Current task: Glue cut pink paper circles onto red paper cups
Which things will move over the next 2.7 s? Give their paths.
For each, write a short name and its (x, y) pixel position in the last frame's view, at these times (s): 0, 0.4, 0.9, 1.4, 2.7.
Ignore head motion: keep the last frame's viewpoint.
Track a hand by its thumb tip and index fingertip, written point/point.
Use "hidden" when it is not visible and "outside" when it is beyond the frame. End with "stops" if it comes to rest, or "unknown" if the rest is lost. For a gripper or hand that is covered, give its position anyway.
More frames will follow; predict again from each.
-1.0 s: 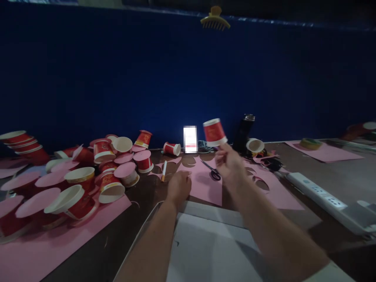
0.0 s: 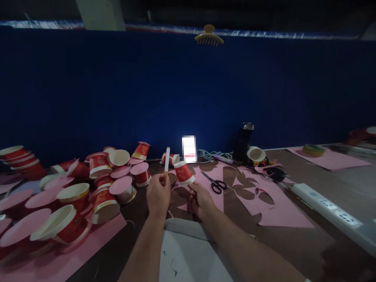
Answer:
red paper cup: (184, 174) (179, 173) (178, 175) (185, 173) (175, 173)
white glue pen with orange end: (167, 161) (193, 166) (197, 169) (209, 175) hidden
orange pen cap: (165, 176) (187, 180) (188, 180) hidden hidden
left hand: (167, 177)/(165, 176) (188, 184)/(187, 182) (187, 185)/(187, 183) (186, 183)/(186, 188) (175, 181)/(176, 180)
right hand: (188, 182)/(190, 180) (189, 180)/(190, 175) (193, 178)/(189, 183) (195, 174)/(194, 174) unknown

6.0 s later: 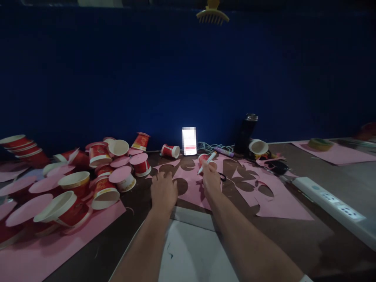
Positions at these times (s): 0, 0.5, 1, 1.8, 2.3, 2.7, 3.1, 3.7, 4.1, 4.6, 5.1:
red paper cup: (206, 162) (183, 156) (174, 158) (178, 162) (182, 161) (180, 162) (180, 162) stops
white glue pen with orange end: (207, 162) (199, 165) (188, 171) (198, 172) (200, 172) (201, 171) stops
left hand: (174, 180)/(171, 174) (187, 175)/(188, 171) (170, 168)/(172, 171) (175, 169)/(175, 169) (187, 172)/(185, 167) (182, 168)/(183, 167) (182, 170)/(181, 167) (184, 172)/(181, 171) (185, 172)/(182, 170) stops
right hand: (203, 159)/(201, 170) (197, 160)/(193, 160) (186, 168)/(180, 169) (188, 170)/(185, 162) (190, 169)/(186, 162) (191, 168)/(188, 160) (191, 168)/(187, 163) stops

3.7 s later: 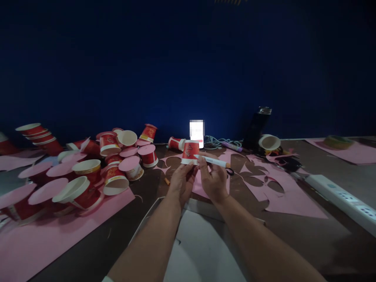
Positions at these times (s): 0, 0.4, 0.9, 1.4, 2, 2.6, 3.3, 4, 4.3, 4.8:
right hand: (202, 159)/(198, 153) (202, 159)/(198, 155) (201, 158)/(197, 156) (202, 158)/(198, 156) (201, 159)/(197, 156) (198, 160)/(195, 158) (195, 162)/(193, 162) (200, 159)/(197, 156) stops

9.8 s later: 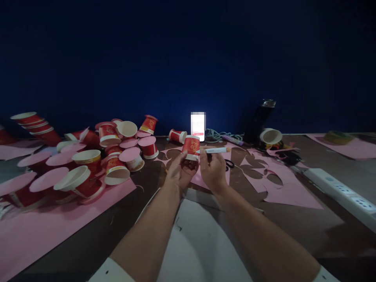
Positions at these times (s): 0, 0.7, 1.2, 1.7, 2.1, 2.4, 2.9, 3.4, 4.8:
white glue pen with orange end: (214, 150) (213, 151) (212, 151) (211, 150) (211, 150) (218, 151) (216, 155) (218, 158) (208, 151)
left hand: (187, 152)/(188, 152) (187, 153)/(187, 153) (186, 153)/(186, 152) (186, 153)/(185, 152) (185, 153)/(186, 152) (183, 152)/(183, 150) (191, 158)/(191, 149) (197, 158)/(196, 155) (198, 156)/(196, 154)
right hand: (203, 150)/(200, 150) (201, 151)/(199, 151) (201, 151)/(198, 152) (199, 152)/(197, 155) (199, 153)/(197, 157) (209, 147)/(207, 145) (203, 149)/(204, 152) (203, 151)/(205, 154) (199, 153)/(195, 151)

